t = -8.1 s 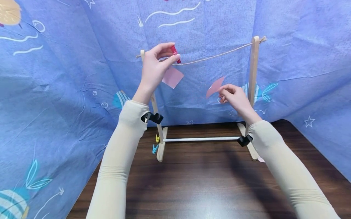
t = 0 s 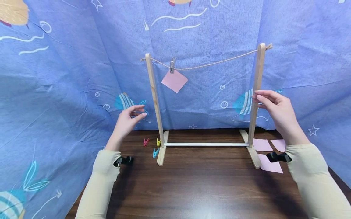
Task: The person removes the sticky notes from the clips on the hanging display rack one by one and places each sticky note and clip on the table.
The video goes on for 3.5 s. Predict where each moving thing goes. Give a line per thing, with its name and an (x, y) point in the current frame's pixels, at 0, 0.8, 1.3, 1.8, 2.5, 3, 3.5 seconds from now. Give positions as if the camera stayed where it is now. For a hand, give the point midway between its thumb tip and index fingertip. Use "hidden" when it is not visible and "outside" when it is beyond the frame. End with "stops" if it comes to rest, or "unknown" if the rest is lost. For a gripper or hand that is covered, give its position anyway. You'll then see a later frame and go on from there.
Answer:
left hand: (145, 110) (154, 83) (158, 73) (166, 63) (174, 57) (177, 61) (176, 63)
right hand: (258, 94) (219, 82) (199, 79) (186, 80) (182, 84) stops

